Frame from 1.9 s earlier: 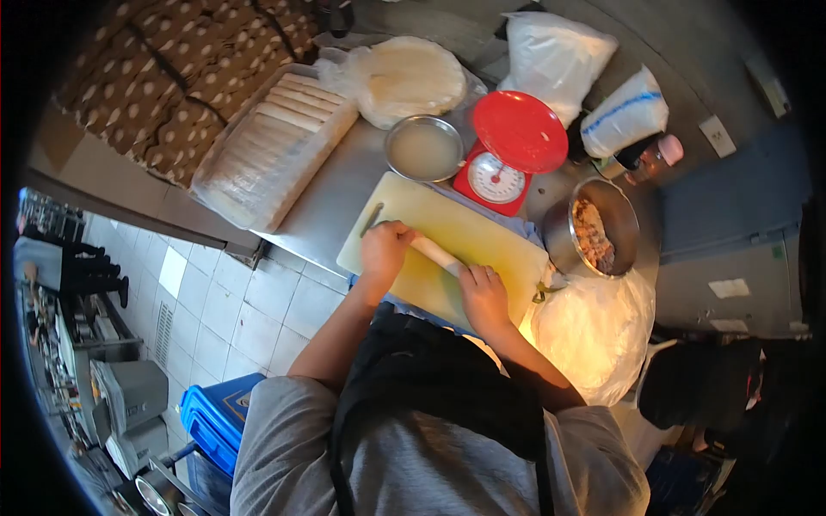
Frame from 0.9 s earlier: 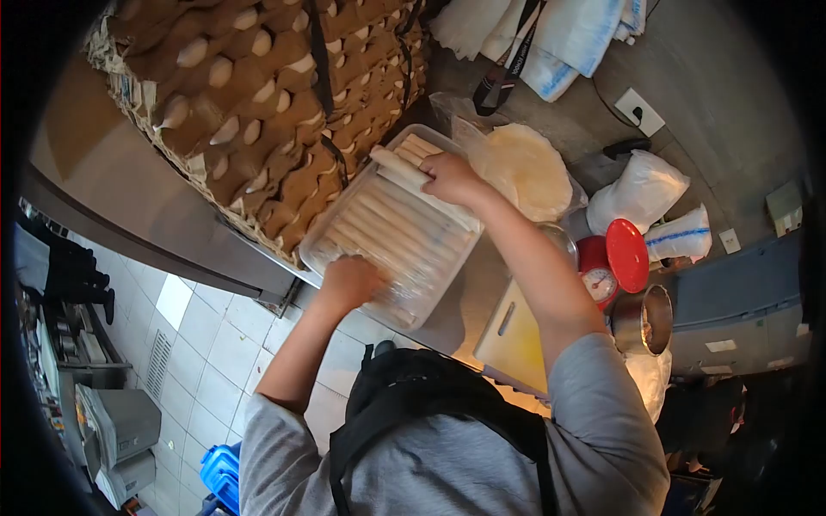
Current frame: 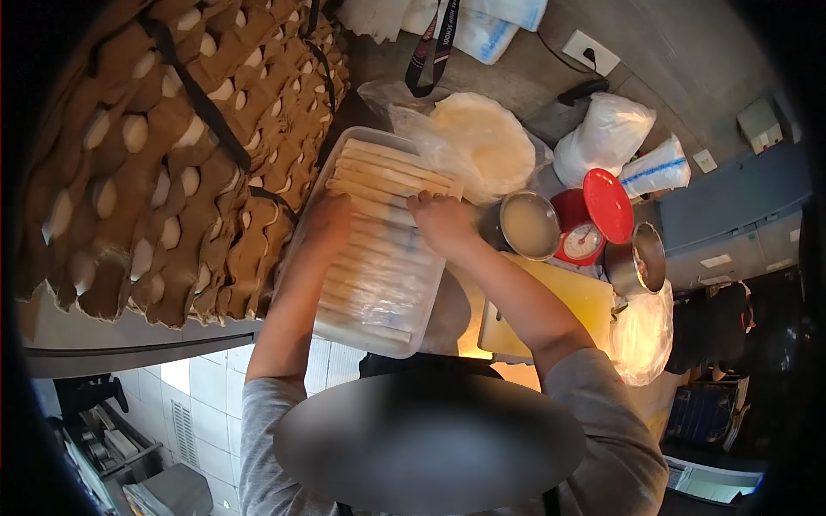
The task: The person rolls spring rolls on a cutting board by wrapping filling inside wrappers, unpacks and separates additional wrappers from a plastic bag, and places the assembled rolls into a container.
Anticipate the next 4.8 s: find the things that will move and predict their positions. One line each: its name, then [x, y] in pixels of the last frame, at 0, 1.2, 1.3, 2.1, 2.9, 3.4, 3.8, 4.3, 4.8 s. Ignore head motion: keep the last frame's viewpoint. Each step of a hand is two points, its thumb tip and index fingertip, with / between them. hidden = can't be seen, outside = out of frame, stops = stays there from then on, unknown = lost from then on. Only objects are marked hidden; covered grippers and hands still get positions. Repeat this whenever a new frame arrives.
large clear plastic bag: [432, 144] [432, 144] [432, 144] [432, 144] [432, 144] [432, 144] [476, 175] [488, 164] [490, 167]
stack of round wrappers: [483, 139] [483, 139] [483, 139] [483, 139] [483, 139] [485, 134] [453, 102] [466, 108] [508, 118]
left hand: [344, 211]/[348, 209] [398, 283]/[405, 273] [398, 284]/[406, 274] [475, 290]/[482, 279] [516, 181]/[510, 159] [495, 149]/[492, 140] [451, 111]/[449, 103] [467, 118]/[459, 111] [501, 140]/[497, 118]
right hand: [427, 220]/[421, 209] [487, 179]/[488, 168] [486, 179]/[485, 168] [621, 313]/[623, 306] [589, 279]/[588, 263] [557, 229]/[556, 218] [509, 164]/[530, 157] [523, 130]/[534, 137] [523, 130]/[527, 123]

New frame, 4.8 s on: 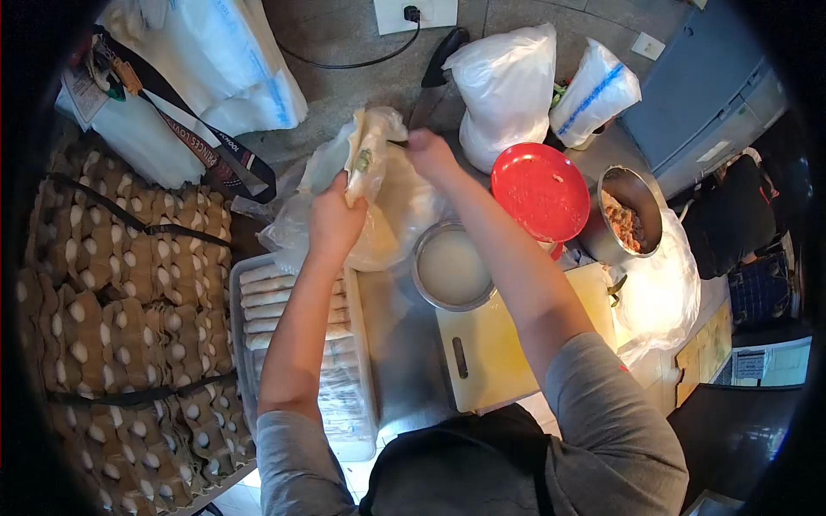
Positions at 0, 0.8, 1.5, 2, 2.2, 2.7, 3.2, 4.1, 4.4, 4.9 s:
large clear plastic bag: [394, 206] [370, 212] [371, 182] [384, 216] [384, 219] [362, 207] [413, 201] [668, 339] [684, 299] [664, 287]
stack of round wrappers: [365, 157] [351, 149] [333, 140] [356, 193] [344, 181] [316, 153] [445, 218] [640, 343] [666, 297] [655, 289]
left hand: [360, 200]/[345, 175] [338, 189]/[326, 163] [316, 177]/[303, 146] [328, 216]/[324, 189] [308, 209]/[305, 192] [279, 190]/[269, 175] [281, 204]/[270, 195] [633, 303]/[646, 312] [654, 272]/[664, 279] [651, 292]/[635, 272]
right hand: [398, 152]/[403, 137] [369, 169]/[372, 155] [391, 128]/[388, 119] [385, 180]/[415, 180] [365, 211]/[416, 194] [398, 168]/[404, 159] [443, 115]/[426, 106] [713, 349]/[711, 336] [713, 308]/[710, 299] [692, 304]/[688, 299]

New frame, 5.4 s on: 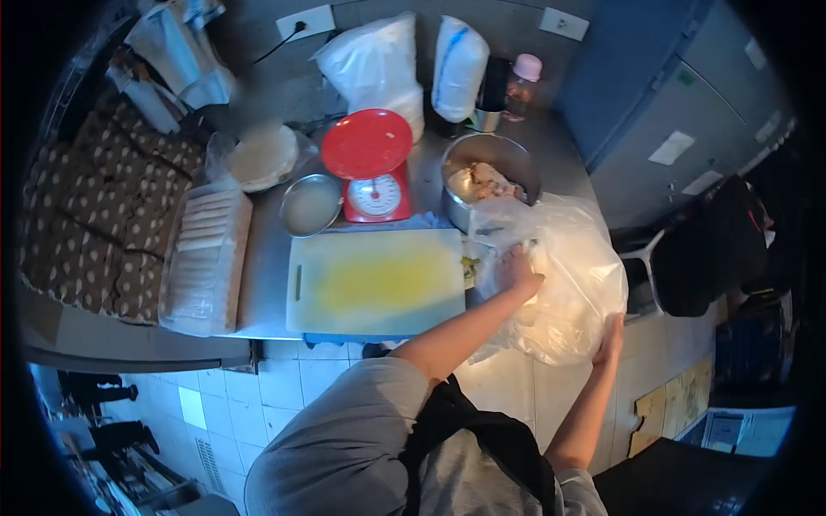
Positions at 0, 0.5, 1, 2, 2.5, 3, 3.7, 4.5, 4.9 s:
large clear plastic bag: [555, 277] [550, 277] [558, 282] [564, 293] [636, 300] [653, 282] [586, 262] [679, 241] [694, 264]
stack of round wrappers: [549, 277] [554, 284] [541, 297] [631, 262] [647, 249] [588, 258] [565, 256] [548, 249] [548, 249]
single loose wrapper: hidden hidden hidden hidden hidden hidden hidden [614, 261] [641, 302]
left hand: [541, 276]/[520, 250] [546, 277]/[531, 253] [537, 267]/[527, 252] [643, 279]/[641, 248] [677, 234]/[665, 199] [575, 250]/[558, 234] [558, 265]/[537, 243] [619, 274]/[602, 261] [632, 282]/[619, 282]
right hand: [620, 311]/[612, 309] [619, 314]/[607, 316] [622, 312]/[608, 303] [635, 289]/[629, 291] [674, 345]/[674, 343] [642, 268]/[641, 263] [620, 269]/[621, 266] [714, 242]/[711, 230] [750, 257]/[743, 247]

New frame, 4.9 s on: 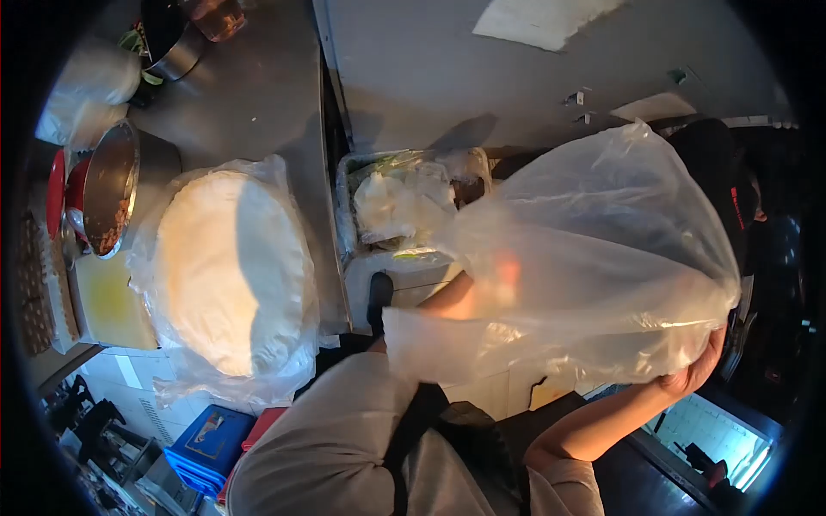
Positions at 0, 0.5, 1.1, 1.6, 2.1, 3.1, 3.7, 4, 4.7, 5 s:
large clear plastic bag: [587, 264] [573, 248] [398, 210] [318, 203] [364, 260] hidden hidden hidden hidden hidden
single loose wrapper: [488, 284] [417, 197] [223, 302] [233, 310] [259, 303] [89, 410] [116, 423] [105, 323] [119, 342] [384, 183]
left hand: [470, 252]/[458, 243] [415, 159]/[451, 166] [211, 294]/[206, 247] [228, 321]/[207, 222] [252, 335]/[239, 258] [77, 433]/[69, 398] [109, 425]/[96, 400] [88, 336]/[75, 318] [91, 323]/[85, 300] [67, 314]/[64, 297]
right hand: [717, 325]/[711, 296] [678, 312]/[688, 291] [563, 167]/[567, 162] [326, 199]/[319, 183] [346, 209]/[322, 190] [152, 315]/[127, 272] [112, 418]/[88, 392] [114, 300]/[106, 264] [110, 422]/[129, 412] [408, 178]/[443, 148]

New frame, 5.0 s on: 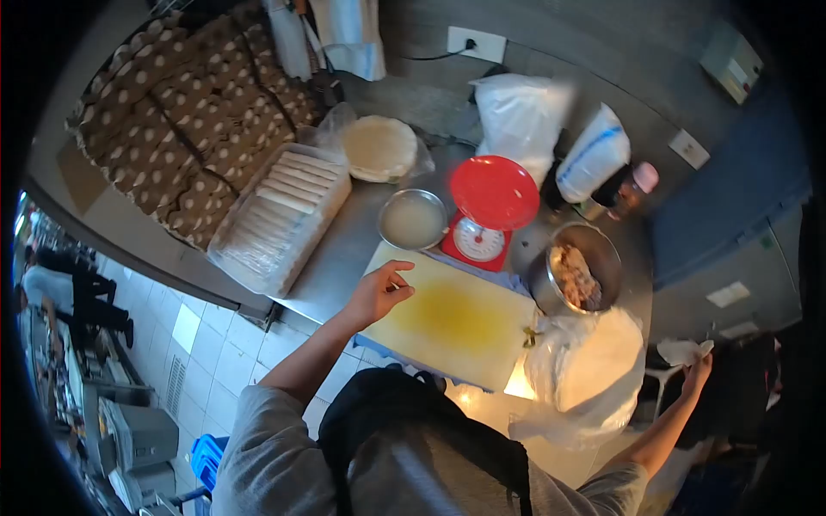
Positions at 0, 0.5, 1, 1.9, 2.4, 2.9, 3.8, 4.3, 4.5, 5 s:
small clear bag of wrappers: [377, 150] [374, 147] [366, 150] [395, 154] [415, 133] [386, 142] [406, 151] [402, 154] stops
ragged-edged round wrapper: [379, 146] [379, 146] [370, 142] [394, 84] [350, 136] [309, 154] [366, 136] [363, 157] [373, 147] [372, 151]
left hand: [411, 291]/[410, 270] [332, 131]/[320, 114] [325, 125]/[318, 130] [394, 166]/[399, 162] [361, 132]/[364, 129] [350, 115]/[343, 118] [341, 114]/[341, 106] [338, 119]/[339, 110] [341, 111]/[341, 104] [340, 121]/[344, 114]
right hand: [697, 352]/[702, 345] [439, 194]/[434, 191] [396, 157]/[409, 161] [463, 76]/[467, 72] [410, 142]/[417, 143] [337, 160]/[345, 154] [406, 121]/[403, 116] [394, 131]/[403, 123] [400, 134]/[406, 126] [390, 130]/[392, 129]

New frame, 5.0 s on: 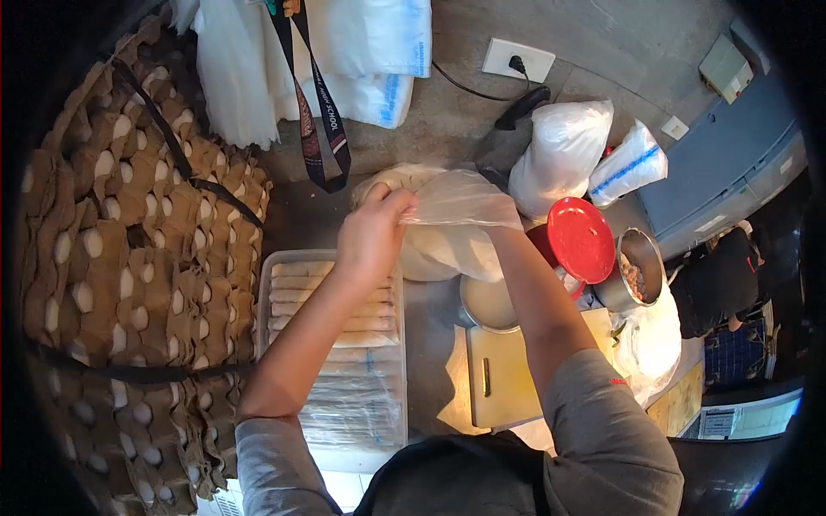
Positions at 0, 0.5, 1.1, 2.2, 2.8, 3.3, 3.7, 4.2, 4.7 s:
small clear bag of wrappers: [439, 219] [429, 211] [428, 231] [345, 198] [323, 206] [342, 214] stops
ragged-edged round wrapper: [445, 239] [432, 220] [423, 219] hidden hidden hidden hidden hidden hidden
left hand: [405, 215]/[411, 203] [426, 254]/[432, 240] [455, 330]/[436, 328] [264, 199]/[278, 194] [256, 203]/[266, 195] [298, 206]/[299, 212] [260, 226]/[259, 230] [277, 259]/[273, 235] [268, 258]/[259, 218]
right hand: [442, 195]/[432, 191] [454, 217]/[462, 210] [477, 232]/[490, 225] [326, 198]/[325, 196] [330, 234]/[327, 232] [377, 222]/[371, 227] [372, 223]/[370, 228] [367, 234]/[383, 229] [384, 233]/[411, 212]

